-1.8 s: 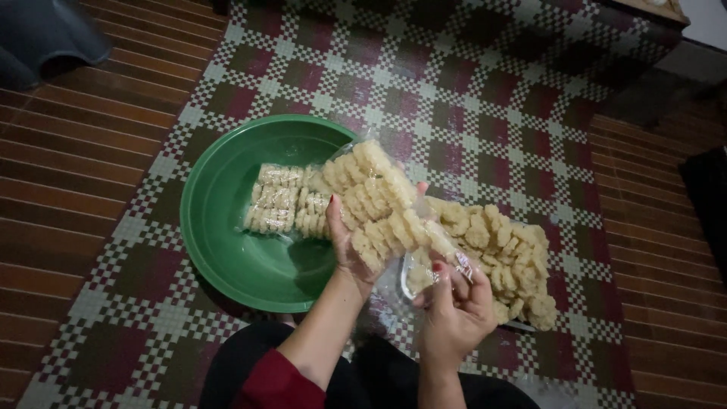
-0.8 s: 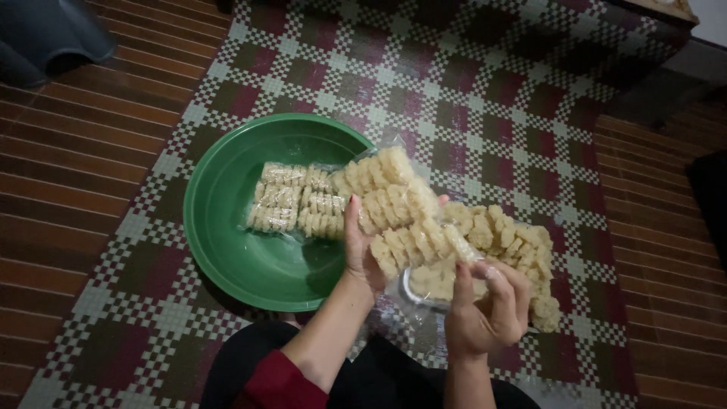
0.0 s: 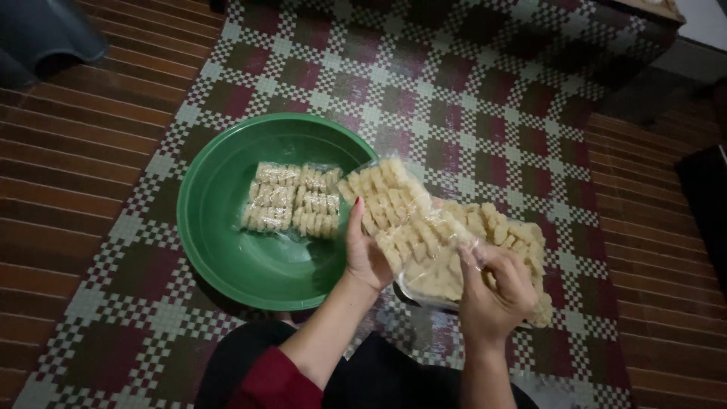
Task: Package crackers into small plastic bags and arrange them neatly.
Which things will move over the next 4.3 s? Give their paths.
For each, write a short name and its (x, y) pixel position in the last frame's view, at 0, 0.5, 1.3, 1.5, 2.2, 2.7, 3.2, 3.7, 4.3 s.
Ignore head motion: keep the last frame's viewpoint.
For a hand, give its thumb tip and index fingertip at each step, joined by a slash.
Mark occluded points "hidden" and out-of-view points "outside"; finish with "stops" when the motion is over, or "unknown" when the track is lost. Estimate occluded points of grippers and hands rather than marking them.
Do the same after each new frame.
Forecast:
clear bag of crackers: (395, 218) (448, 297) outside outside outside outside outside outside outside
left hand: (360, 201)/(397, 190) (420, 269)/(454, 282) outside outside outside outside outside outside outside
right hand: (465, 249)/(473, 252) (512, 344)/(521, 338) outside outside outside outside outside outside outside

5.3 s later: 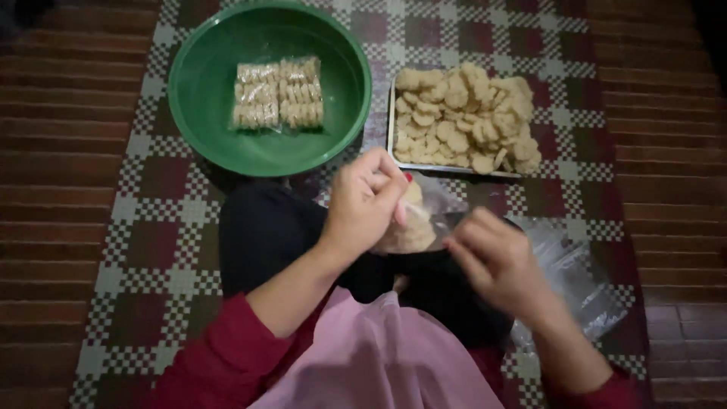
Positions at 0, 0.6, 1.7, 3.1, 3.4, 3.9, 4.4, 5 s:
clear bag of crackers: (411, 225) (445, 262) (452, 321) (453, 327) (454, 321) (450, 320) (452, 325) (448, 321)
left hand: (403, 183)/(404, 195) (396, 265)/(446, 157) (469, 253)/(471, 258) (481, 246)/(494, 250) (453, 251)/(458, 222) (455, 272)/(457, 260) (468, 268)/(465, 268) (463, 263)/(462, 261)
right hand: (446, 241)/(458, 251) (475, 251)/(511, 265) (490, 276)/(481, 269) (465, 284)/(457, 277) (473, 269)/(463, 276) (473, 259)/(473, 280) (474, 254)/(463, 246) (491, 222)/(486, 213)

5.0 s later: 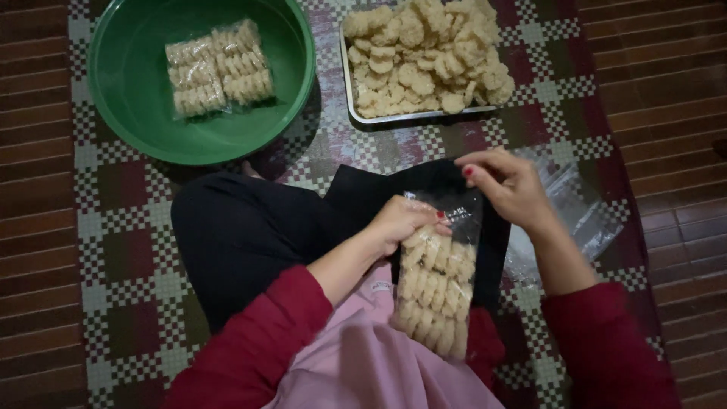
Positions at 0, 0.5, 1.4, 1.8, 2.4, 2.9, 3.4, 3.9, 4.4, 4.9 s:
clear bag of crackers: (435, 284) (426, 255) (427, 266) (429, 273) (430, 272) (431, 276) (433, 283) (438, 301) (441, 305) (430, 293)
left hand: (445, 219)/(445, 217) (424, 186)/(424, 189) (432, 196)/(431, 191) (433, 202)/(436, 193) (420, 204)/(420, 203) (423, 218)/(430, 214) (436, 227)/(430, 234) (426, 243)/(422, 240) (433, 276)/(439, 247) (414, 281)/(413, 240)
right hand: (464, 172)/(458, 163) (470, 178)/(465, 162) (444, 217)/(457, 201) (429, 216)/(432, 212) (451, 213)/(442, 218) (443, 213)/(438, 219) (440, 214)/(442, 215) (435, 238)/(443, 223) (445, 250)/(442, 247) (456, 241)/(436, 250)

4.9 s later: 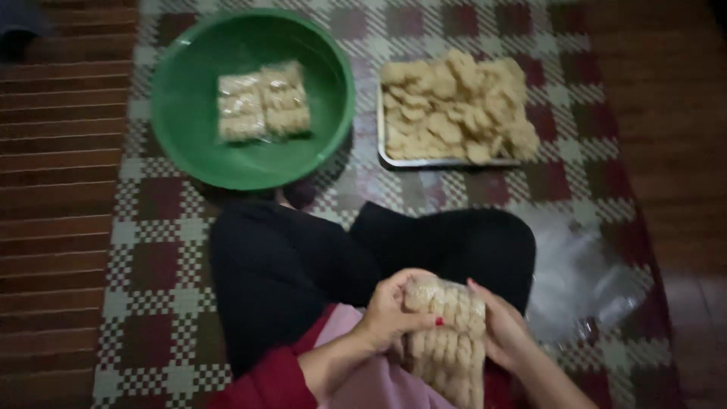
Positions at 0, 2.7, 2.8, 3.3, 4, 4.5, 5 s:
clear bag of crackers: (445, 339) (289, 95) (265, 87) (177, 121) (196, 125) (199, 126) (201, 135)
clear bag of crackers: (241, 108) (241, 108) (241, 108) (240, 110) (255, 114) (248, 116) (258, 123)
clear bag of crackers: (285, 100) (285, 100) (285, 100) (285, 100) (299, 96) (295, 100) (303, 113)
left hand: (431, 324)/(433, 283) (271, 57)/(257, 63) (243, 50)/(235, 56) (149, 74)/(133, 78) (187, 82)/(165, 81) (198, 84)/(172, 78) (207, 87)/(173, 76)

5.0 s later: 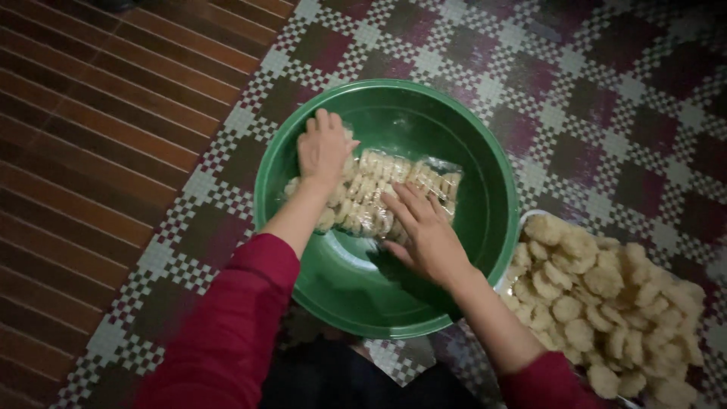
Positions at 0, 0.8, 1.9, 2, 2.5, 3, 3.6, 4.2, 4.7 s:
clear bag of crackers: (324, 191) (365, 205) stops
left hand: (357, 145)/(331, 122) (403, 373)/(379, 352) outside outside outside outside outside outside (597, 369)/(597, 369)
right hand: (388, 249)/(382, 195) outside outside outside outside outside outside outside outside

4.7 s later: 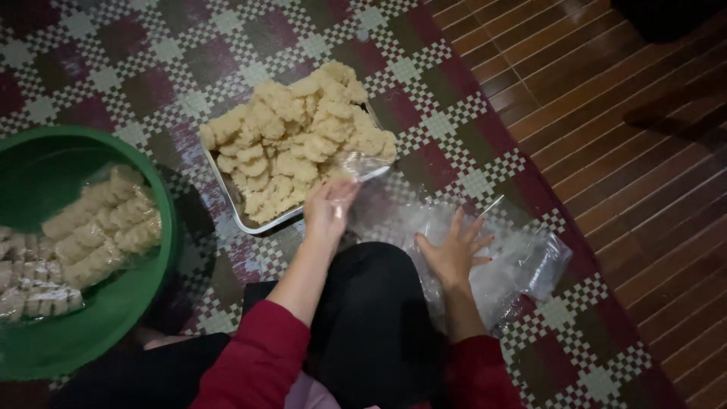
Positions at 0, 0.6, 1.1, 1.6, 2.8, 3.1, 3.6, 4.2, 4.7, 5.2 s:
empty clear plastic bag: (366, 187) (307, 169) (290, 177) (222, 237) (217, 250) (192, 212) (207, 252) (211, 248) (212, 252) (206, 217)
left hand: (324, 183)/(326, 181) (270, 186)/(276, 185) (244, 194)/(249, 194) (267, 257)/(241, 258) (224, 258)/(200, 238) (194, 243)/(191, 247) (174, 234)/(172, 238) (176, 244)/(180, 245) (195, 254)/(170, 225) (216, 259)/(223, 260)
right hand: (414, 237)/(458, 211) (412, 250)/(441, 224) (365, 214)/(378, 191) (273, 247)/(284, 233) (235, 245)/(235, 242) (227, 227)/(227, 237) (224, 244)/(217, 218) (236, 240)/(228, 241) (229, 269)/(219, 221) (259, 239)/(246, 223)

